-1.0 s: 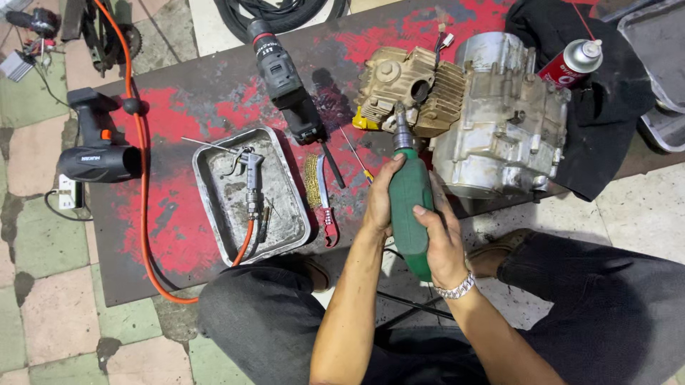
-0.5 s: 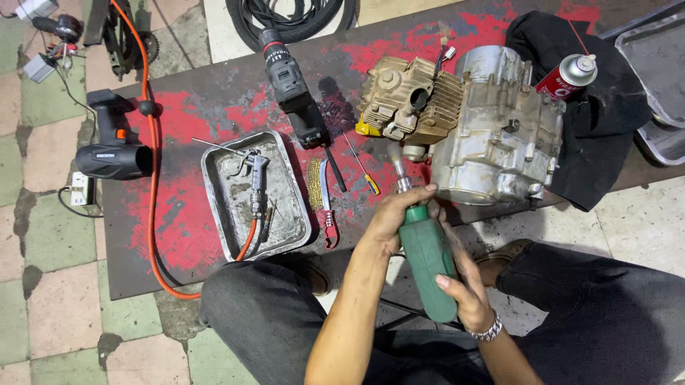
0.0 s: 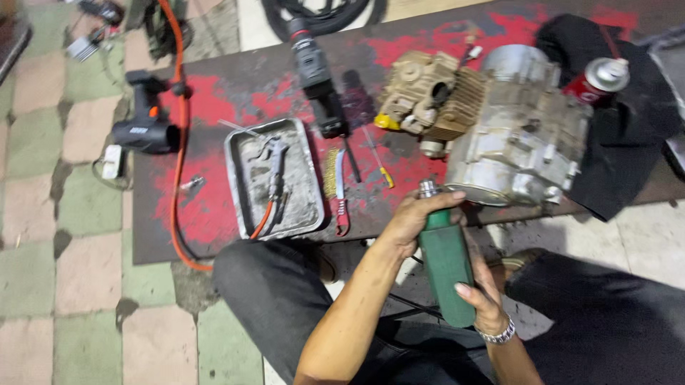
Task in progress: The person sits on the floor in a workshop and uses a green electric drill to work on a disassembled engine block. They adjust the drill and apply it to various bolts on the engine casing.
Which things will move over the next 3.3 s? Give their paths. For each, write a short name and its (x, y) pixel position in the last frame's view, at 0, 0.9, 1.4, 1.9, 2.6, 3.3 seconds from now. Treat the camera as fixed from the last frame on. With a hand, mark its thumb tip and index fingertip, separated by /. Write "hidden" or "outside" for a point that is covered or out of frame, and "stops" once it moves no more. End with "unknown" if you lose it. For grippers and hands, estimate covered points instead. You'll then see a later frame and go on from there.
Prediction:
green electric drill: (445, 260) (364, 233) (377, 234) (387, 236) (389, 238) (424, 216)
left hand: (456, 196)/(454, 203) (303, 188)/(313, 189) (326, 190)/(333, 195) (340, 189)/(345, 191) (347, 187)/(350, 197) (396, 178)/(395, 180)
right hand: (459, 290)/(459, 233) (388, 280)/(385, 252) (403, 283)/(392, 250) (411, 281)/(397, 251) (421, 277)/(394, 257) (442, 240)/(422, 232)

